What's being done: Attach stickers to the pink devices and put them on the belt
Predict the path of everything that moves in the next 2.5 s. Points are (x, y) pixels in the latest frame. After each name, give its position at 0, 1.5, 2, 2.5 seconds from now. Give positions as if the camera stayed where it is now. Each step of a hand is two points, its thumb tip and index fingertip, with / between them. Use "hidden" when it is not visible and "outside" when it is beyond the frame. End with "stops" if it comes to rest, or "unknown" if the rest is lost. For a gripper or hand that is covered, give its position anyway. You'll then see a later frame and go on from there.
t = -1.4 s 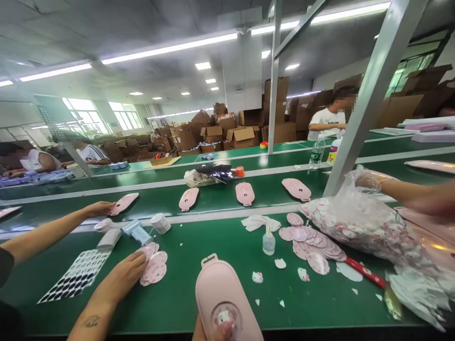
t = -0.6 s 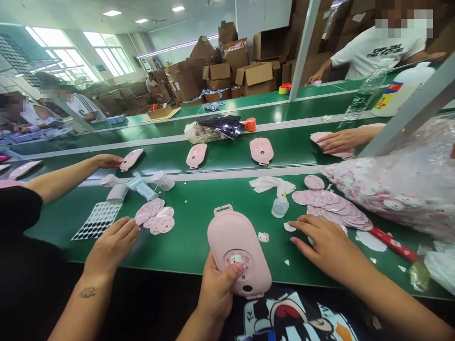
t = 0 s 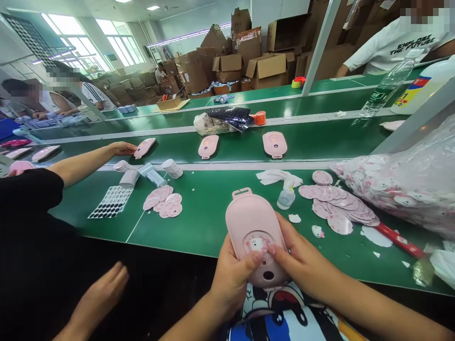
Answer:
pink oval device: (256, 239) (253, 140) (258, 139) (258, 139)
pink oval device: (208, 146) (208, 146) (221, 142) (254, 181)
left hand: (262, 250)/(249, 230) (248, 134)/(247, 137) (218, 134)/(217, 138) (253, 181)/(241, 175)

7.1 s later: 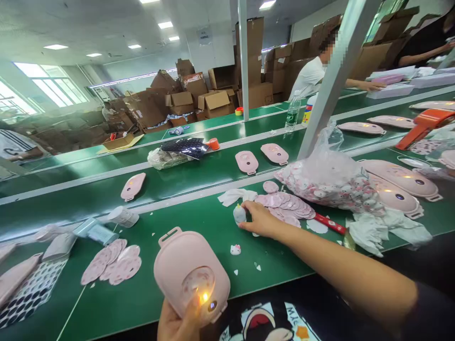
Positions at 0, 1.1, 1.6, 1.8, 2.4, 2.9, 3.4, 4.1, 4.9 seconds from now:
pink oval device: hidden (233, 280) (232, 284) (233, 285) (230, 284) (228, 289) stops
white cat-face sticker: hidden (246, 275) (244, 270) (235, 284) (227, 284) (225, 287) (225, 289) (227, 292) (229, 289)
right hand: (239, 225)/(240, 209) (244, 270)/(244, 276) (249, 268)/(246, 271) (246, 278)/(240, 279) (237, 297)/(232, 290) (233, 299)/(231, 293) (233, 301)/(232, 295) (249, 281)/(234, 266) (245, 284)/(238, 240)

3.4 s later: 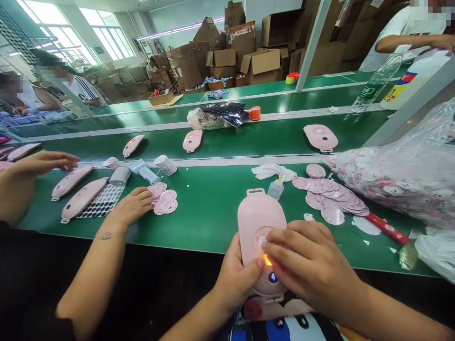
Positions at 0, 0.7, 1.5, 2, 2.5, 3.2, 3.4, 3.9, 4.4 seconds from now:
left hand: (266, 256)/(259, 231) (265, 252)/(253, 229) (261, 252)/(250, 228) (267, 255)/(253, 232) (265, 251)/(250, 230) (265, 251)/(250, 231) (266, 249)/(252, 231) (272, 249)/(255, 230) (266, 245)/(253, 229)
right hand: (273, 253)/(266, 249) (285, 244)/(274, 226) (276, 245)/(276, 206) (277, 252)/(277, 207) (276, 255)/(275, 207) (277, 251)/(273, 208) (278, 251)/(275, 208) (277, 248)/(276, 208) (271, 248)/(271, 208)

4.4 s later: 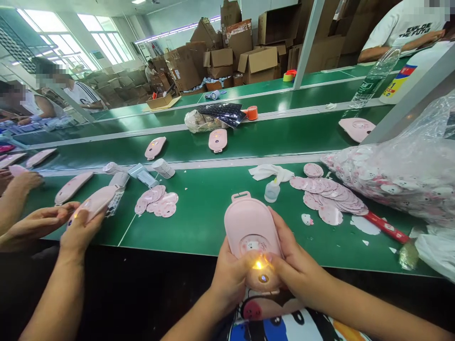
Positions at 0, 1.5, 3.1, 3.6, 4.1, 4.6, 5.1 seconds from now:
pink oval device: (253, 242) (257, 234) (237, 133) (222, 141) stops
pink oval device: (218, 140) (218, 140) (218, 140) (208, 163) (223, 232) (225, 245) (231, 246)
left hand: (260, 249)/(249, 232) (264, 240)/(250, 225) (240, 124)/(235, 128) (200, 166)/(198, 162) (216, 234)/(210, 219) (221, 248)/(211, 224) (230, 251)/(220, 228)

